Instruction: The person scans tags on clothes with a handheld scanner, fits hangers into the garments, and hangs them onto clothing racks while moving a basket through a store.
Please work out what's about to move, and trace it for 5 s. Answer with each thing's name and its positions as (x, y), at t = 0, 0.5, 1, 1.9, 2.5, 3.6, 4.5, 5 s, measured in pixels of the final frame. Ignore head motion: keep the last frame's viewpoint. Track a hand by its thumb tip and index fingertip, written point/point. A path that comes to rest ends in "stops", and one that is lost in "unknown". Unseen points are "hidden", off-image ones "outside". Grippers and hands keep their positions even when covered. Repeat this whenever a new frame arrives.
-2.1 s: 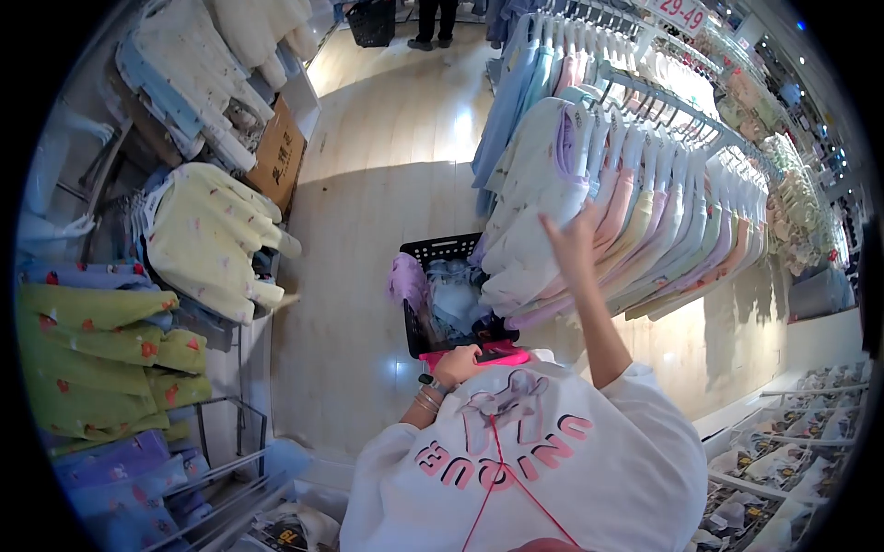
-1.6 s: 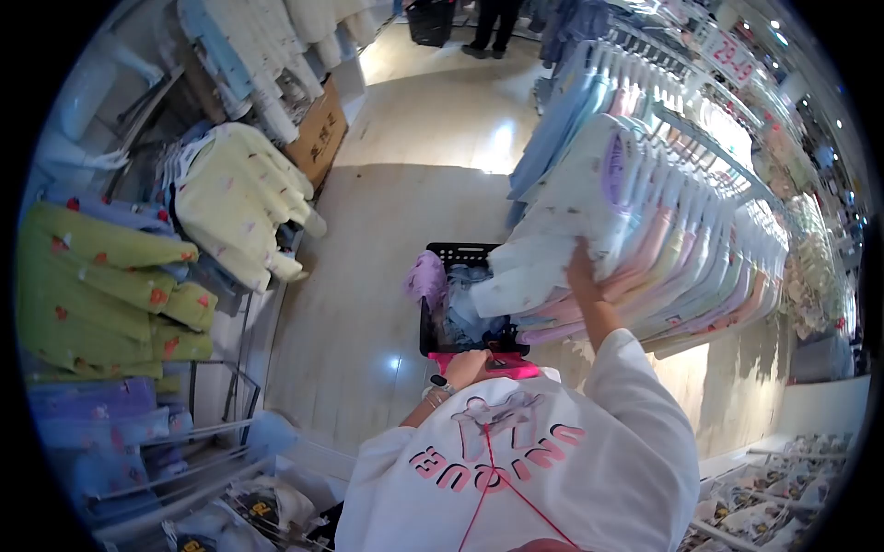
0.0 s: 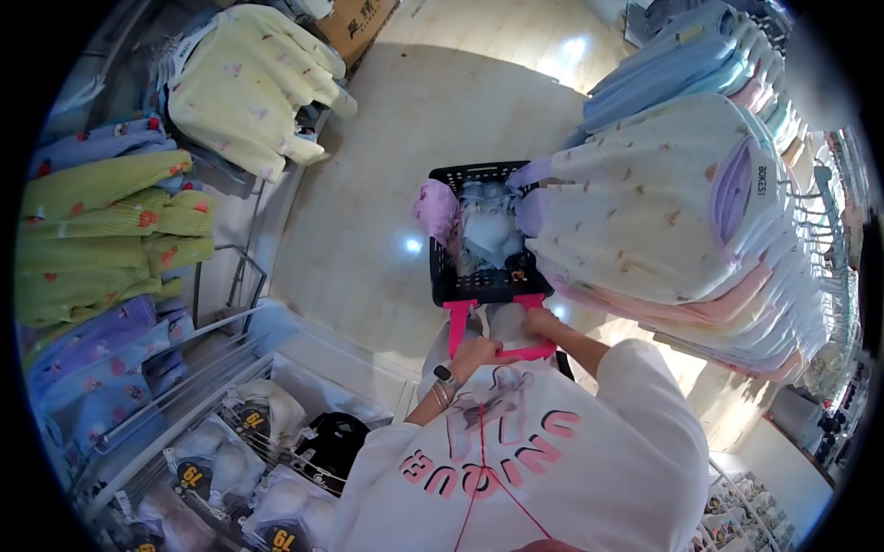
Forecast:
black shopping basket with pink handle: (486, 241) (454, 249) (425, 253) (405, 261) (405, 261) (452, 282) (468, 295) (446, 349)
white patterned pajamas with purple collar on a hanger: (638, 207) (638, 207) (638, 207) (638, 207) (660, 211) (652, 223) stops
left hand: (516, 361)/(495, 356) (484, 360)/(459, 357) (457, 349)/(444, 349) (433, 331)/(431, 337) (432, 333)/(426, 341) (454, 366)/(442, 370) (416, 373)/(401, 367) (389, 324)/(384, 310)
right hand: (524, 326)/(529, 322) (502, 308)/(505, 306) (473, 300)/(476, 297) (445, 279)/(449, 278) (580, 264)/(589, 259) (465, 354)/(472, 356) (427, 363)/(432, 361) (363, 336)/(375, 330)

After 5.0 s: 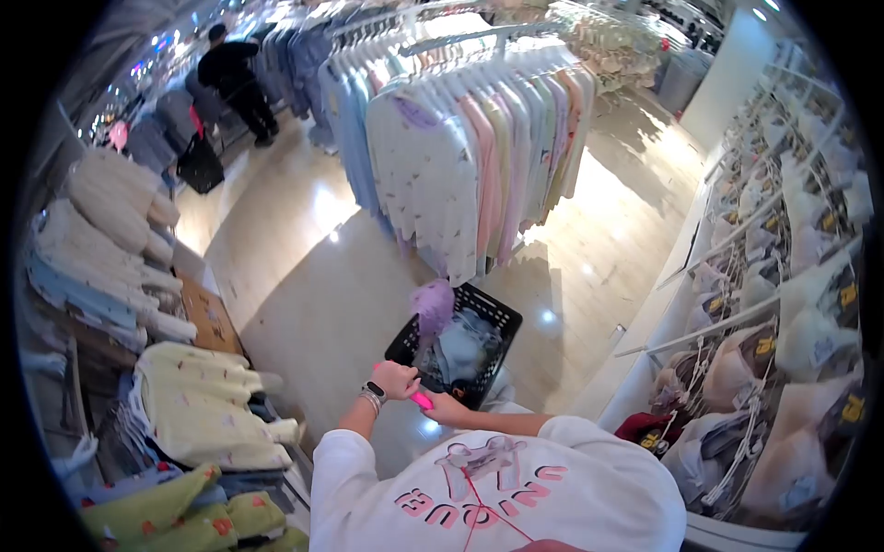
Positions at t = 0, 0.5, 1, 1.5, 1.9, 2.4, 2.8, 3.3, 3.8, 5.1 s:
black shopping basket with pink handle: (459, 348) (505, 340) (572, 305) (598, 267) (609, 246) (619, 218) (623, 200) (635, 190) (649, 188) (643, 146)
left hand: (419, 380)/(407, 379) (442, 338)/(434, 336) (522, 303)/(512, 303) (570, 278)/(558, 278) (578, 249)/(569, 249) (605, 221)/(596, 222) (624, 214)/(614, 217) (640, 205)/(633, 207) (648, 201)/(642, 202) (651, 162)/(646, 163)
right hand: (421, 410)/(423, 401) (437, 366)/(436, 355) (519, 329)/(518, 327) (571, 296)/(573, 295) (579, 270)/(582, 270) (601, 240)/(605, 241) (618, 234)/(623, 237) (637, 230)/(641, 230) (650, 219)/(651, 216) (653, 176)/(655, 176)

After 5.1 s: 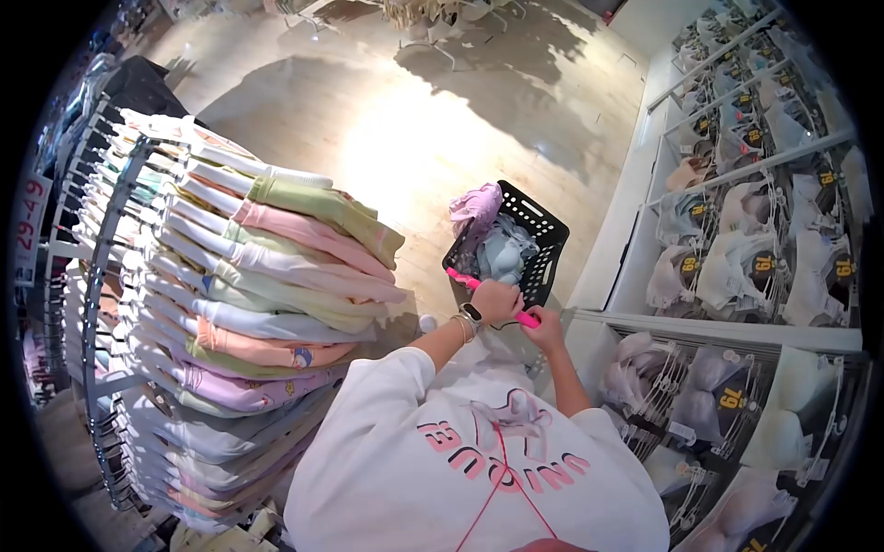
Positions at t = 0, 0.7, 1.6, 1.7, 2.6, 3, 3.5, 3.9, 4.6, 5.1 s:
black shopping basket with pink handle: (508, 248) (589, 195) (562, 155) (554, 151) (545, 155) (555, 121) (544, 176) stops
pink printed pajama top: (475, 208) (475, 208) (475, 208) (475, 208) (475, 206) (489, 182) (536, 208) (532, 171) (446, 206) (425, 270)
left hand: (521, 297)/(509, 299) (553, 250)/(542, 252) (553, 235)/(545, 245) (544, 204)/(539, 218) (500, 179)/(502, 176) (513, 140)/(519, 136) (584, 206)/(587, 202) (558, 142)/(517, 125) (447, 305)/(447, 277) (390, 321)/(387, 311)
right hand: (521, 322)/(527, 316) (551, 279)/(556, 269) (552, 260)/(554, 251) (541, 244)/(544, 241) (545, 225)/(554, 221) (553, 206)/(560, 205) (583, 128)/(575, 133) (605, 167)/(579, 131) (480, 202)/(445, 161) (463, 203)/(417, 202)

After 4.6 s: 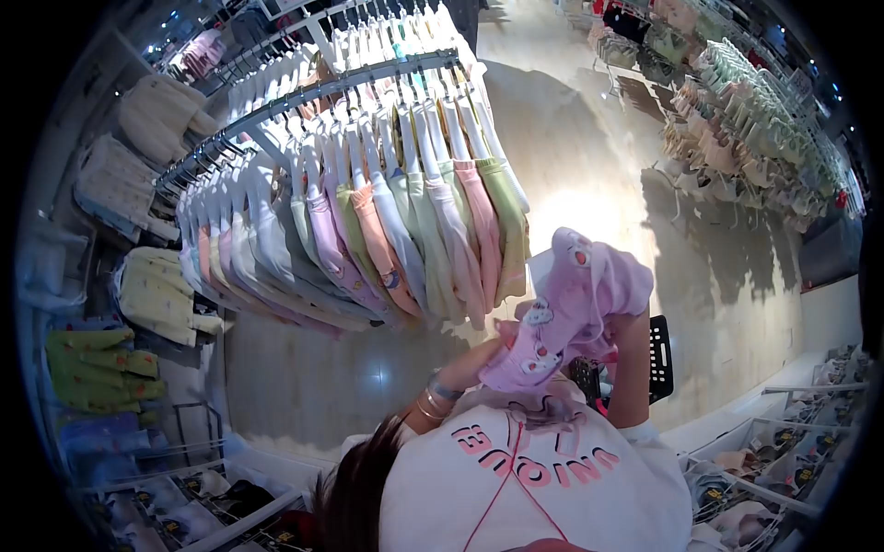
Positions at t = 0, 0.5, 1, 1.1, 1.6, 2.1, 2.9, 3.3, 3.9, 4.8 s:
pink printed pajama top: (573, 306) (524, 325) (507, 318) (511, 315) (524, 318) (526, 324) (457, 364) (504, 337) (598, 283) (592, 268)
white plastic hanger: hidden hidden hidden hidden hidden hidden (533, 80) (655, 160) (770, 265) (638, 267)
left hand: (511, 356)/(529, 343) (474, 324)/(480, 316) (487, 294)/(496, 286) (482, 287)/(490, 277) (458, 317)/(455, 304) (472, 319)/(476, 310) (441, 354)/(436, 344) (497, 316)/(494, 309) (627, 238)/(627, 234) (622, 184)/(626, 179)
right hand: (597, 322)/(605, 276) (589, 311)/(565, 281) (558, 312)/(554, 297) (561, 310)/(557, 297) (562, 310)/(556, 304) (560, 275)/(548, 262) (533, 108)/(536, 105) (671, 174)/(664, 182) (765, 281)/(736, 267) (632, 289)/(632, 268)

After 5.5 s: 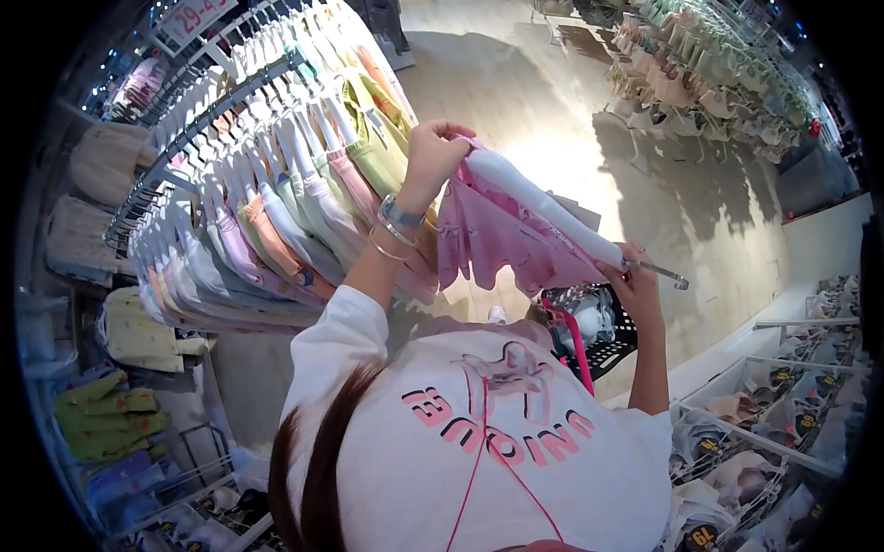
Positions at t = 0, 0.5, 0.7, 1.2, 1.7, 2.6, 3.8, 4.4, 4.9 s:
pink printed pajama top: (508, 237) (527, 238) (537, 259) (526, 254) (542, 244) (389, 194) (411, 174) (407, 188) (406, 200)
white plastic hanger: (594, 246) (617, 240) (578, 235) (556, 222) (545, 177) (341, 97) (352, 106) stops
left hand: (467, 143)/(473, 137) (483, 161)/(491, 156) (506, 178)/(507, 168) (507, 192)/(497, 173) (519, 212)/(500, 205) (361, 121)/(350, 143) (444, 215)/(430, 225) (421, 251)/(415, 249) (209, 312)/(212, 306)
right hand: (604, 266)/(610, 251) (620, 259)/(623, 244) (596, 250)/(600, 229) (573, 236)/(577, 217) (579, 183)/(584, 154) (540, 235)/(539, 219) (444, 275)/(438, 236) (468, 302)/(462, 289) (528, 283)/(536, 267)

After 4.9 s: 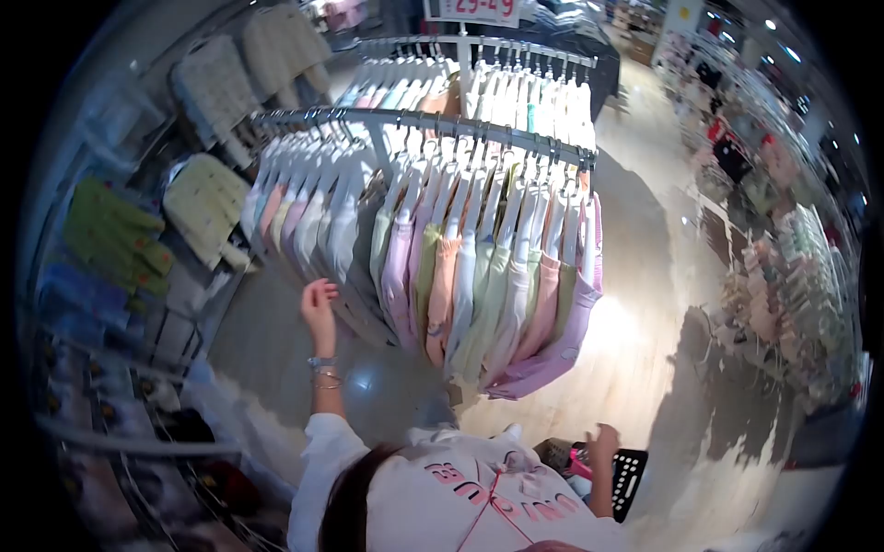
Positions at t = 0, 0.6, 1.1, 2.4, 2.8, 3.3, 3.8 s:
pink printed pajama top: (566, 331) (566, 331) (553, 329) outside (200, 378) (163, 313) (228, 257)
white plastic hanger: (590, 235) (590, 235) (590, 227) (317, 468) (116, 279) (146, 222) (242, 152)
white patterned pajamas with purple collar on a hanger: (253, 214) (258, 182) (226, 199) (291, 446) (289, 455) (255, 442) (245, 434)
left hand: (318, 283)/(324, 279) (264, 187)/(259, 195) (210, 184)/(203, 197) (259, 438)/(257, 449) (258, 434)/(255, 444) (240, 449)/(243, 460) (243, 443)/(246, 454)
right hand: (585, 437)/(599, 428) (579, 482)/(601, 487) (588, 266)/(591, 267) (304, 519)/(317, 474) (107, 336)/(120, 343) (131, 248)/(135, 250) (223, 167)/(229, 163)

